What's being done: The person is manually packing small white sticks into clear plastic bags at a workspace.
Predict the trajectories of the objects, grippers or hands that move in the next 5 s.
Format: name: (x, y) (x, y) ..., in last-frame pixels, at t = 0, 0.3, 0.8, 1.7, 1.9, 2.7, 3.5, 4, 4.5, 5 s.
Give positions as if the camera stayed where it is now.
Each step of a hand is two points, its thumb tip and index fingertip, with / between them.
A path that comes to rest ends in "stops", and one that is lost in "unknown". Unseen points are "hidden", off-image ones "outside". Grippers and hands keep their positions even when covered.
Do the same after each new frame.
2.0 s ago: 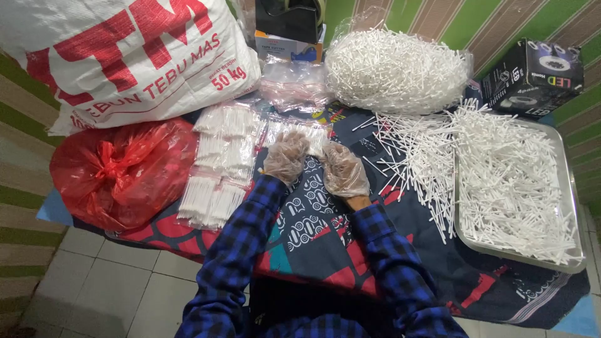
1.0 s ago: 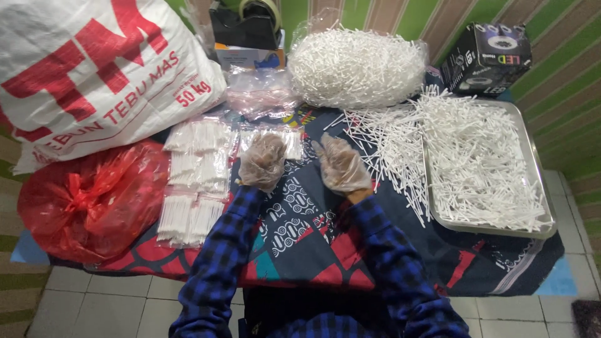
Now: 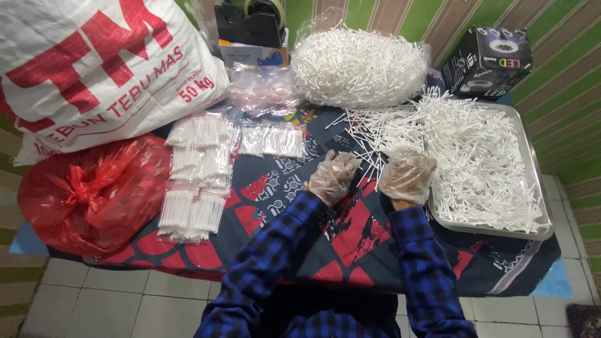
small bunch of white cotton swabs: hidden hidden hidden (345, 156) (343, 158) (337, 153) (347, 165) (339, 156) (334, 152) (333, 152)
left hand: (354, 171)/(358, 164) (353, 165)/(356, 160) (348, 165)/(354, 159) (348, 147)/(342, 141) (349, 151)/(343, 141) (341, 149)/(339, 143) (350, 165)/(345, 162) (348, 155)/(344, 148) (341, 153)/(340, 148) (338, 153)/(337, 148)
right hand: (392, 160)/(400, 160) (395, 161)/(403, 160) (415, 157)/(392, 139) (345, 162)/(354, 145) (346, 161)/(353, 148) (356, 172)/(362, 175) (360, 156)/(361, 156) (350, 163)/(351, 162) (368, 157)/(369, 159) (358, 153)/(361, 156)

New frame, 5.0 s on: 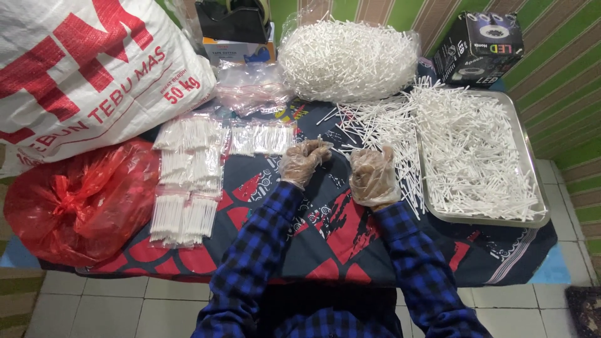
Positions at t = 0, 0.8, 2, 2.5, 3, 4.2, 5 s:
small bunch of white cotton swabs: (325, 146) (334, 154) (338, 157) (329, 153) (316, 144) (324, 149) (337, 159)
left hand: (330, 147)/(329, 143) (332, 151)/(333, 147) (342, 160)/(342, 155) (340, 153)/(338, 147) (320, 138)/(318, 134) (334, 143)/(330, 137) (339, 162)/(341, 158)
right hand: (350, 147)/(353, 150) (343, 159)/(347, 160) (344, 156)/(343, 144) (352, 162)/(355, 157) (357, 158)/(361, 167) (340, 159)/(340, 157) (336, 157)/(336, 151)

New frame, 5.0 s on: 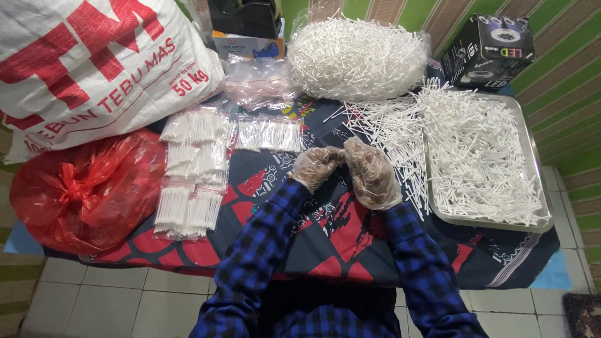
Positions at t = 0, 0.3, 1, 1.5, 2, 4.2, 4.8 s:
small bunch of white cotton swabs: (343, 157) (342, 159) (349, 171) (315, 190) (311, 187) stops
left hand: (345, 160)/(347, 156) (345, 165)/(338, 163) (353, 177)/(352, 171) (300, 197)/(308, 189) (305, 197)/(306, 186) (332, 144)/(340, 135) (354, 145)/(351, 140)
right hand: (343, 155)/(344, 148) (344, 153)/(347, 154) (350, 160)/(349, 157) (315, 179)/(316, 182) (317, 186)/(311, 179) (385, 143)/(387, 145) (352, 146)/(359, 123)

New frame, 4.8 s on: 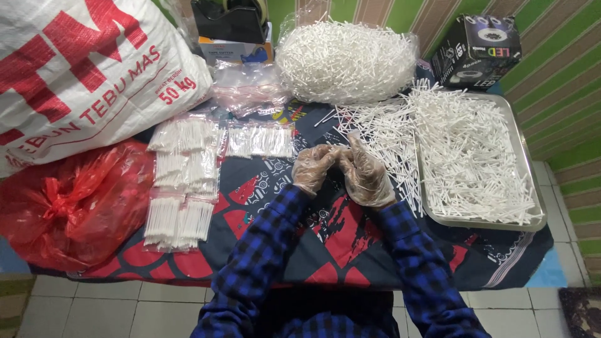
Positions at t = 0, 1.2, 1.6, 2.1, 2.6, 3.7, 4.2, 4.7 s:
small bunch of white cotton swabs: (338, 152) (337, 159) (327, 153) (346, 165) (347, 164) (317, 146) (325, 153) (327, 153)
left hand: (343, 152)/(340, 146) (343, 159)/(344, 153) (335, 144)/(332, 140) (352, 168)/(351, 163) (350, 169)/(351, 165) (324, 140)/(320, 134) (332, 146)/(328, 141) (333, 146)/(329, 140)
right hand: (341, 155)/(346, 132) (338, 154)/(340, 147) (356, 152)/(352, 156) (341, 155)/(346, 151) (352, 145)/(355, 142) (352, 184)/(350, 179) (353, 163)/(352, 163) (355, 153)/(353, 152)

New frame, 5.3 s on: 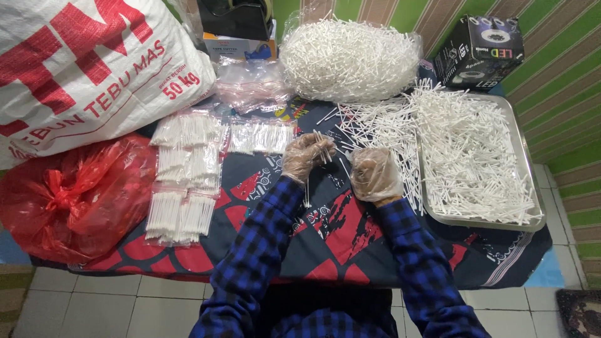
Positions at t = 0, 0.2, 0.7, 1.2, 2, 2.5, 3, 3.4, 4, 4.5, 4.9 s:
small bunch of white cotton swabs: (323, 147) (323, 148) (332, 150) (336, 152) (344, 159) (339, 156) (341, 156) (339, 163) (337, 171) (310, 194) (311, 192)
left hand: (329, 140)/(326, 136) (331, 141)/(327, 136) (337, 148)/(333, 142) (341, 152)/(339, 146) (352, 164)/(342, 162) (348, 161)/(343, 158) (346, 162)/(348, 153) (342, 163)/(336, 145) (332, 179)/(339, 159) (293, 197)/(285, 185) (301, 194)/(301, 181)
right hand: (360, 165)/(362, 165) (358, 159)/(360, 155) (353, 156)/(357, 159) (362, 168)/(365, 169) (355, 151)/(352, 149) (347, 158)/(343, 145) (350, 161)/(345, 151) (341, 158)/(347, 148) (351, 179)/(344, 165) (318, 211)/(307, 199) (305, 210)/(306, 196)

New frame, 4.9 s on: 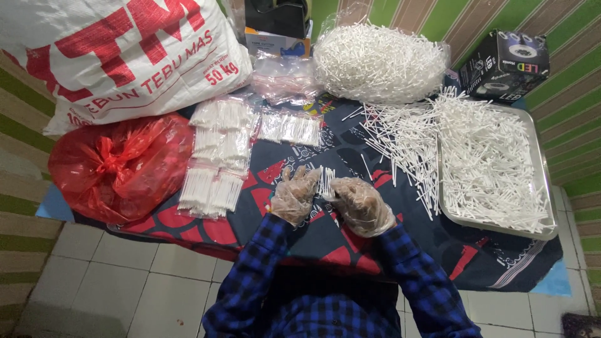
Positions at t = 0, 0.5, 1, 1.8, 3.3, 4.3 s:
left hand: (318, 185)/(319, 172) (320, 183)/(321, 172) (316, 188)/(322, 173) (315, 188)/(323, 173) (289, 162)/(312, 169) (347, 152)/(349, 148)
right hand: (324, 196)/(326, 183) (329, 198)/(331, 184) (328, 197)/(330, 186) (332, 196)/(333, 189) (351, 188)/(342, 178) (390, 160)/(395, 151)

